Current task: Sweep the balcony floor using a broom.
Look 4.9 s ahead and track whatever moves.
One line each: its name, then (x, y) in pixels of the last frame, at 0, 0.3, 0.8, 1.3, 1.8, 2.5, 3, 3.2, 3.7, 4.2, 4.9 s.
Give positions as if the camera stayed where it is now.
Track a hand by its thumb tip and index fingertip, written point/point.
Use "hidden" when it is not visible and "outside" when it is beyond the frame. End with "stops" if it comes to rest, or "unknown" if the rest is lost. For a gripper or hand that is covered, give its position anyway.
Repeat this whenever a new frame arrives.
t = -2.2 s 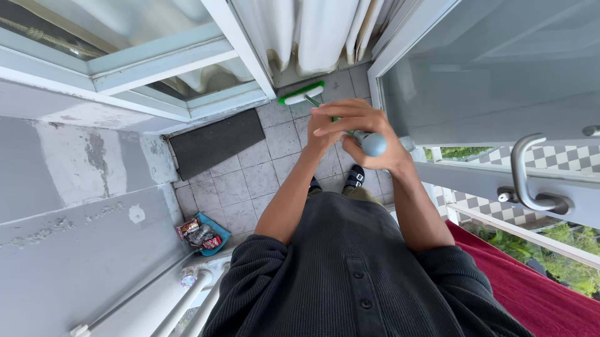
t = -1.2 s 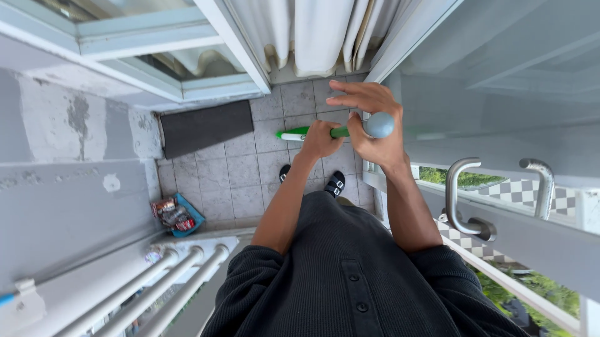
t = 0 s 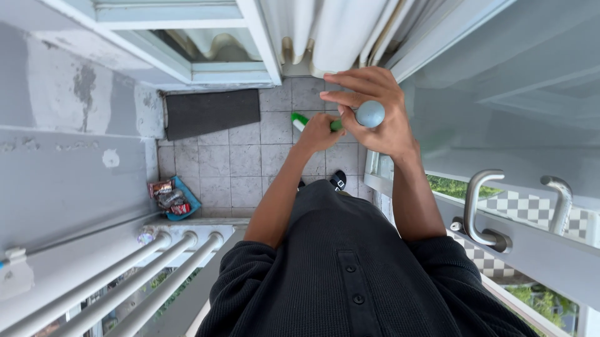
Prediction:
green and white broom: (336, 124) (321, 133) (336, 140) (333, 122) (330, 124) (334, 134) (313, 146) (307, 147) (322, 132) (333, 90) (324, 94)
left hand: (344, 133)/(342, 133) (324, 139)/(319, 140) (339, 140)/(340, 140) (348, 124)/(344, 111) (342, 121)/(337, 119) (341, 133)/(338, 132) (318, 151)/(313, 152) (311, 153)/(311, 156) (338, 135)/(339, 133) (358, 84)/(354, 73) (324, 108)/(319, 107)
right hand: (341, 108)/(328, 101) (328, 115)/(315, 108) (341, 140)/(334, 126) (324, 141)/(313, 130) (331, 131)/(318, 120) (341, 141)/(332, 132) (319, 148)/(310, 139) (316, 146)/(307, 135) (312, 146)/(302, 135) (324, 117)/(303, 105) (339, 80)/(323, 77)

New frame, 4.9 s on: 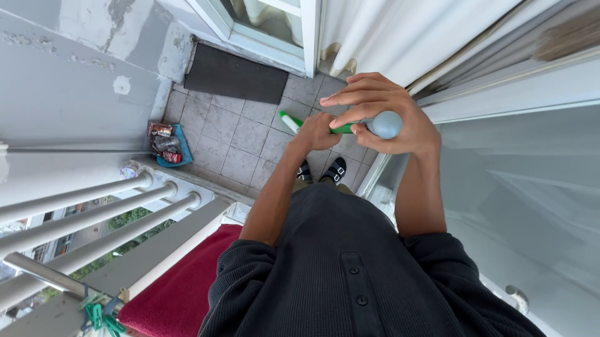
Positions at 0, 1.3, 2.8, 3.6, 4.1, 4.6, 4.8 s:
green and white broom: (339, 128) (298, 59) (267, 119) (288, 126) (333, 128) (313, 161) (310, 165)
left hand: (337, 134)/(333, 129) (325, 60)/(321, 57) (290, 105)/(278, 96) (297, 124)/(297, 124) (328, 105)/(331, 116) (304, 141)/(310, 151) (301, 145)/(305, 153)
right hand: (354, 135)/(340, 128) (298, 67)/(280, 70) (244, 117)/(227, 123) (290, 112)/(278, 114) (372, 121)/(361, 124) (363, 179)/(363, 188) (357, 188)/(358, 198)

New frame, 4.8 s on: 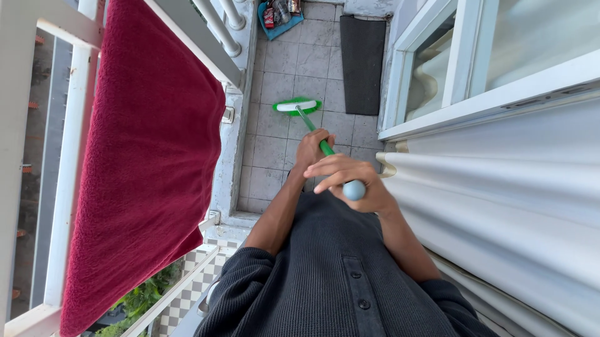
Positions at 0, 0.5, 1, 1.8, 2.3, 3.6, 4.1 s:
green and white broom: (324, 146) (352, 143) (361, 144) (341, 134) (336, 138) (325, 116) (315, 138)
left hand: (333, 137)/(326, 143) (360, 145)/(359, 145) (361, 152)/(369, 144) (346, 141)/(346, 136) (353, 143)/(352, 140) (337, 116)/(333, 106) (316, 137)/(315, 125)
right hand: (325, 189)/(320, 191) (375, 138)/(364, 118) (372, 150)/(356, 128) (350, 157)/(341, 144) (339, 167)/(328, 163) (346, 122)/(342, 120) (326, 118)/(321, 114)

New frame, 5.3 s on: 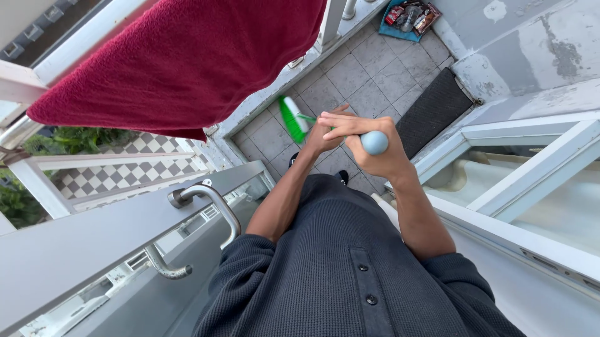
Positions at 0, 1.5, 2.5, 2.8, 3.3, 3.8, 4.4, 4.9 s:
green and white broom: (328, 125) (377, 101) (409, 123) (409, 125) (423, 131) (418, 133) (423, 132) (409, 112)
left hand: (351, 130)/(357, 123) (379, 112)/(381, 111) (413, 129)/(409, 127) (412, 132)/(406, 131) (417, 134)/(417, 136) (410, 135)/(406, 136) (411, 138)/(412, 137) (411, 129)/(416, 121)
right hand: (344, 137)/(327, 135) (362, 133)/(344, 127) (432, 127)/(423, 104) (431, 130)/(424, 110) (461, 132)/(465, 104) (450, 134)/(447, 118) (459, 129)/(459, 109) (410, 135)/(401, 124)

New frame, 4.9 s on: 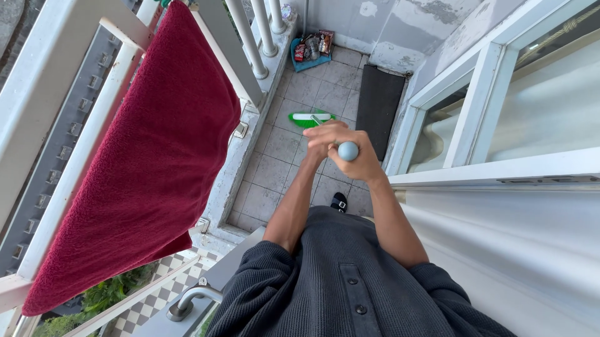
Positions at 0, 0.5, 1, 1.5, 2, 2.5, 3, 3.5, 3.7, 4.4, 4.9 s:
green and white broom: (326, 129) (348, 143) (332, 141) (336, 138) (338, 137) (354, 151) (343, 149) (337, 139) (328, 132) (343, 145) (328, 144)
left hand: (345, 137)/(345, 128) (364, 143)/(362, 136) (349, 138)/(346, 134) (351, 137)/(345, 127) (352, 136)/(352, 126) (357, 154)/(364, 148) (352, 146)/(355, 139) (349, 141)/(344, 134) (343, 137)/(342, 131) (354, 145)/(353, 140) (341, 141)/(338, 132)
right hand: (329, 150)/(313, 147) (352, 118)/(347, 107) (338, 130)/(331, 120) (346, 132)/(338, 126) (345, 135)/(339, 130) (356, 132)/(348, 113) (345, 140)/(330, 125) (341, 141)/(326, 131) (330, 145)/(318, 139) (343, 123)/(334, 107) (330, 152)/(317, 145)

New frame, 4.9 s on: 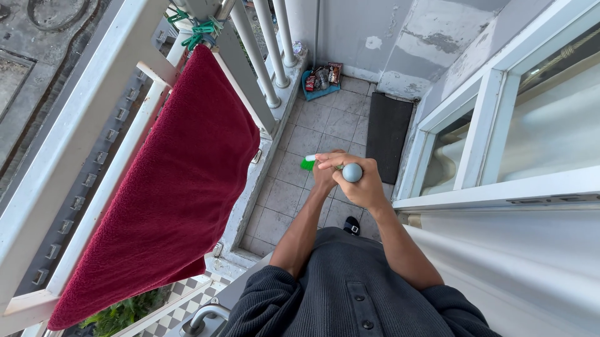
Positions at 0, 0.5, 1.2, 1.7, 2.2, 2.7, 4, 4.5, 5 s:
green and white broom: (335, 167) (345, 166) (349, 167) (346, 165) (349, 157) (362, 155) (361, 154) (384, 166) (348, 180)
left hand: (348, 164)/(346, 156) (362, 166)/(363, 158) (364, 165)/(362, 147) (363, 167)/(357, 139) (364, 156)/(357, 132) (366, 161)/(373, 136) (368, 156)/(364, 138) (379, 168)/(394, 148) (361, 175)/(357, 158)
right hand: (336, 173)/(323, 167) (349, 164)/(340, 163) (349, 146)/(354, 114) (349, 157)/(355, 129) (345, 165)/(347, 138) (358, 123)/(359, 92) (365, 162)/(357, 139) (393, 143)/(391, 115) (350, 192)/(344, 169)

